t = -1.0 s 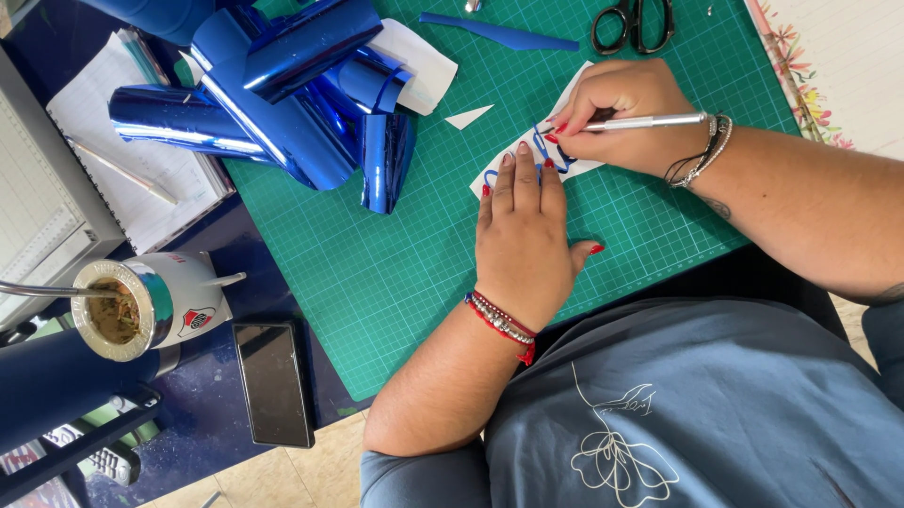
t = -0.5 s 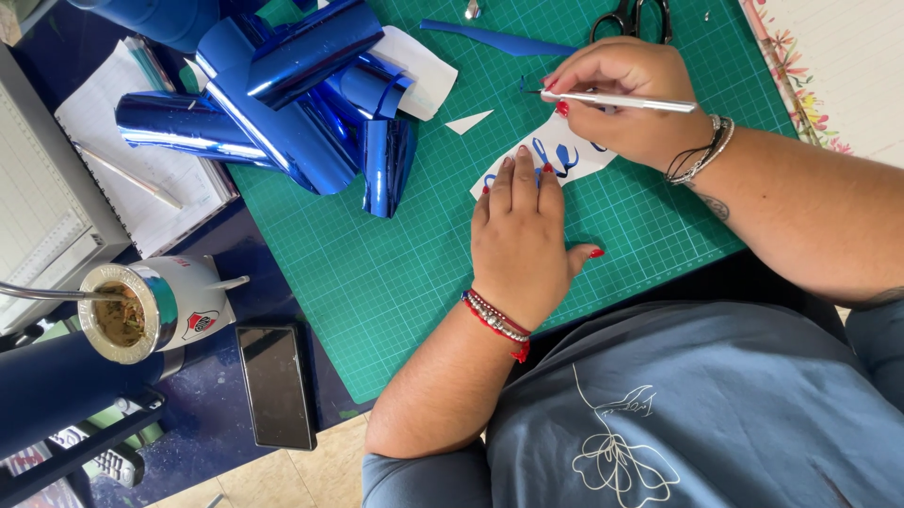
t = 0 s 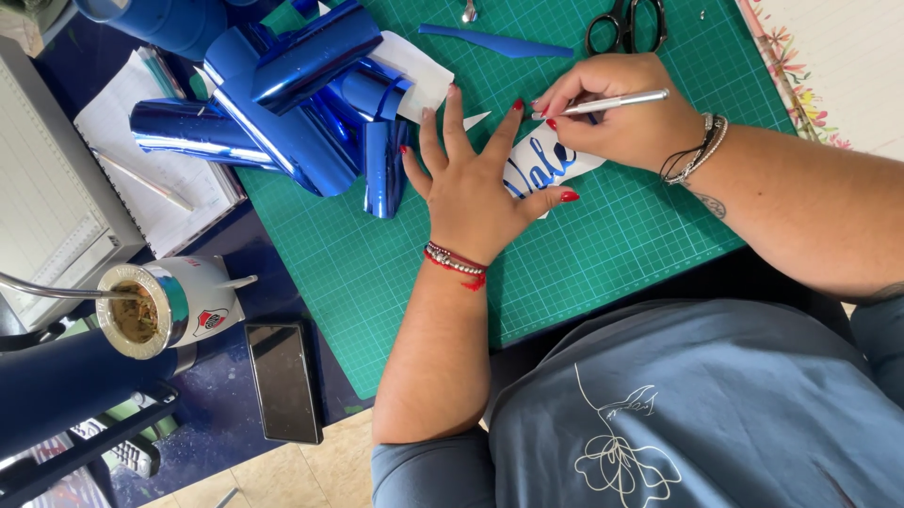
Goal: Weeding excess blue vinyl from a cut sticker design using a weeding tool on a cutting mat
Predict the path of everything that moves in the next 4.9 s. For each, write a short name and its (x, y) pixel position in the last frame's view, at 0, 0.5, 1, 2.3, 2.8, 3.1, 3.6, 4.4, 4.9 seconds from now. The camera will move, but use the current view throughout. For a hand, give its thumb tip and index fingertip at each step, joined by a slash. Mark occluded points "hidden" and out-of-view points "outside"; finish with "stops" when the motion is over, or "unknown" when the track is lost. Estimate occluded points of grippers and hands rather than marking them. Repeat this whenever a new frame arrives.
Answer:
silver pen-shaped weeding tool: (605, 103) (635, 85) (640, 122) (632, 123) (639, 130) (640, 130) (640, 131) (636, 135) (627, 137)
left hand: (577, 196)/(518, 111) (563, 180)/(549, 145) (546, 188)/(534, 141) (547, 190)/(504, 130) (548, 190)/(507, 136) stops
right hand: (551, 121)/(552, 114) (576, 95)/(579, 91) (566, 156)/(587, 145) (553, 133)/(579, 132) (566, 153)/(590, 150) (565, 160)/(591, 155) (564, 155)/(588, 151) (556, 162)/(588, 158) (553, 159)/(580, 155)

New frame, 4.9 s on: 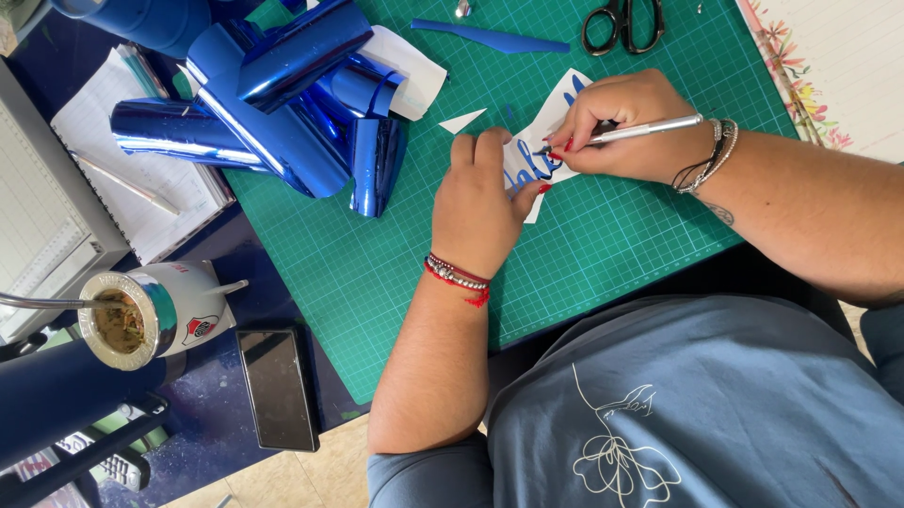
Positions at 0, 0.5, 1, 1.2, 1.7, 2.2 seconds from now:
silver pen-shaped weeding tool: (627, 133) (589, 105) (670, 33) outside outside outside
white sticker sheet with blue "Vale M" lettering: (544, 150) (547, 153) (558, 147) (558, 147) (578, 147) (292, 282)
left hand: (546, 187)/(507, 138) (544, 188)/(503, 138) (489, 161)/(483, 157) (499, 179)/(461, 148) (558, 207)/(513, 157) (339, 300)/(276, 325)
right hand: (552, 155)/(579, 152) (543, 105)/(540, 108) (574, 55)/(586, 45) (619, 10)/(628, 10) outside (635, 19)/(652, 10)

